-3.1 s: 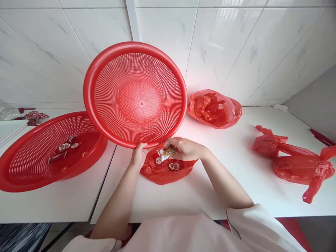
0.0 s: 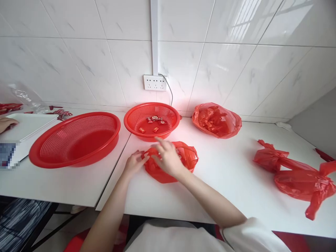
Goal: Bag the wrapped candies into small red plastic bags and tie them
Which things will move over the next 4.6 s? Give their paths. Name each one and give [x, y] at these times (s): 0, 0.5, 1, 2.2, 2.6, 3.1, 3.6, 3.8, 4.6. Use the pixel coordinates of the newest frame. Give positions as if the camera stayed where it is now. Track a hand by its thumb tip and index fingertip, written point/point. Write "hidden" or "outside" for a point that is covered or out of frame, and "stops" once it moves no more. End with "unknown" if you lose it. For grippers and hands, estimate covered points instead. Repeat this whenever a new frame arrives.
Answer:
small red plastic bag: [171, 162] [173, 152] [173, 152] [171, 150] [170, 154] [167, 153] [174, 154] [178, 152] [296, 167]
left hand: [148, 154]/[147, 152] [137, 133]/[141, 132] [194, 136]/[188, 138] [165, 117]/[174, 118] [178, 137]/[184, 137] [169, 131]/[173, 130] [162, 130]/[156, 136] [150, 132]/[144, 137] [162, 153]/[164, 155]
right hand: [154, 155]/[151, 146] [209, 127]/[208, 128] [189, 125]/[181, 126] [192, 145]/[193, 143] [188, 126]/[179, 119] [190, 123]/[189, 121] [201, 115]/[196, 120] [230, 110]/[216, 120] [191, 150]/[193, 143]

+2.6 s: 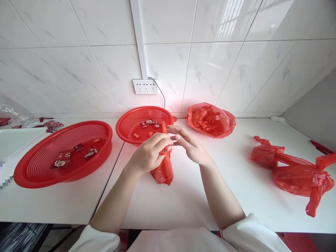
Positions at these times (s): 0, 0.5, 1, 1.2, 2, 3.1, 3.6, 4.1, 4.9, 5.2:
small red plastic bag: [163, 165] [160, 163] [168, 163] [173, 160] [291, 167] stops
small red plastic bag: hidden hidden hidden hidden hidden hidden hidden hidden [181, 149] [159, 153]
large red bag of spare bags: [211, 120] [211, 120] [211, 120] [211, 120] [211, 120] [211, 120] [209, 124] [208, 126] [206, 132] [204, 129]
left hand: [168, 148]/[175, 147] [159, 142]/[163, 140] [151, 141]/[146, 147] [140, 143]/[133, 149] [156, 162]/[159, 164] [154, 159]/[155, 161] [153, 159]/[153, 161] [154, 161]/[154, 162] [166, 162]/[172, 150] [156, 154]/[157, 148]
right hand: [177, 135]/[168, 128] [180, 131]/[180, 128] [191, 122]/[187, 127] [220, 115]/[207, 125] [186, 157]/[187, 149] [216, 136]/[211, 133] [212, 130]/[213, 127] unknown

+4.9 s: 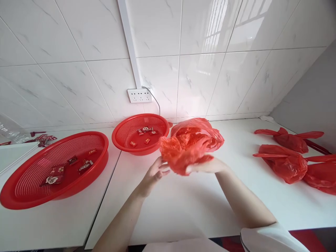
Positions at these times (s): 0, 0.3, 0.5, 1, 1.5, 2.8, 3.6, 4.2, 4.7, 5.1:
red plastic colander basket: [141, 133] [141, 133] [141, 133] [141, 133] [141, 133] [141, 133] [141, 133] [141, 131] [145, 122] [148, 123]
small red plastic bag: [177, 154] [156, 160] [159, 162] [166, 168] [166, 176] [165, 179] [162, 177] stops
left hand: [164, 168]/[169, 156] [154, 161]/[154, 155] unknown
right hand: [189, 169]/[181, 164] [184, 159]/[181, 157] [185, 147]/[182, 145] [171, 159]/[166, 159] [178, 156]/[185, 161] [172, 183]/[166, 186] [180, 179]/[168, 163] [161, 174]/[153, 170] [164, 153]/[161, 150] [155, 165]/[152, 155]

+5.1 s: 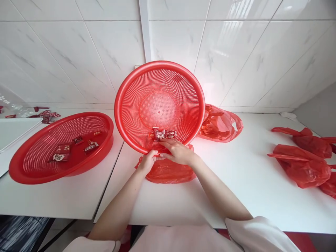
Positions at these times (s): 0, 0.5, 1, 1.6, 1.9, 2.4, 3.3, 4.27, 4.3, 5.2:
red plastic colander basket: [160, 108] [154, 106] [163, 108] [153, 105] [149, 104] [163, 103] [151, 100] [163, 103] [161, 103] [167, 107]
small orange-red wrapped candy: hidden [170, 156] [171, 168] stops
red candy with round white logo: hidden hidden hidden [171, 144] [165, 160] [154, 166] stops
dark red candy with white lettering: [171, 134] [171, 134] [171, 134] [171, 134] [171, 134] [166, 134] [175, 153] [174, 160] stops
brown candy with white emblem: hidden hidden hidden [157, 134] [157, 134] [157, 134] [157, 134] [174, 138] [174, 137] [178, 170]
left hand: [158, 150]/[161, 147] [157, 149]/[161, 147] [157, 150]/[160, 143] [153, 147]/[156, 142] [152, 147]/[156, 142] [157, 151]/[160, 144] [152, 148]/[155, 143] [157, 151]/[160, 148] [156, 150]/[159, 147] [160, 153]/[164, 149]
right hand: [162, 154]/[159, 144] [170, 152]/[167, 153] [164, 149]/[168, 137] [172, 143]/[170, 144] [165, 156]/[164, 158] [166, 145]/[166, 135] [174, 155]/[168, 157] [173, 143]/[172, 138] [174, 144]/[173, 138] [164, 150]/[159, 141]

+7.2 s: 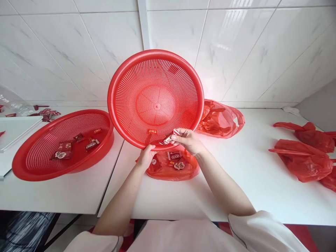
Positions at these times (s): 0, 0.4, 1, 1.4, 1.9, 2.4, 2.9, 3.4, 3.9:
red plastic colander basket: [156, 100] [156, 100] [155, 101] [149, 97] [152, 96] [174, 103] [142, 93] [148, 95] [161, 100]
red and white candy bar: [171, 137] [172, 138] [174, 134] [171, 150] [162, 162] stops
small orange-red wrapped candy: [152, 132] [152, 132] [152, 132] [152, 132] [152, 132] [168, 142] [164, 141] [167, 135] [173, 137]
left hand: [156, 145]/[161, 139] [156, 145]/[161, 140] [155, 144]/[161, 137] [152, 143]/[156, 138] [154, 145]/[156, 141] [159, 148]/[160, 146] [148, 142]/[154, 136] [151, 143]/[155, 136] [155, 145]/[159, 138]
right hand: [172, 137]/[171, 135] [174, 135]/[174, 135] [177, 127]/[176, 132] [169, 147]/[169, 146] [170, 138]/[167, 137] [170, 143]/[162, 141] [170, 142]/[167, 142] [173, 135]/[171, 135] [171, 138]/[168, 135]

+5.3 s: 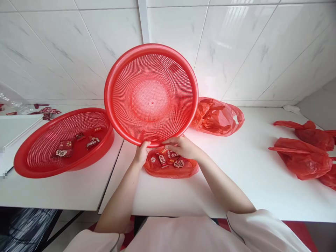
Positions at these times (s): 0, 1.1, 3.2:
red plastic colander basket: [64, 143] hidden [149, 115]
red plastic colander basket: [151, 95] [204, 35] [55, 146]
right hand: [166, 146]/[163, 146] [220, 117]/[230, 106] [164, 156]/[160, 155]

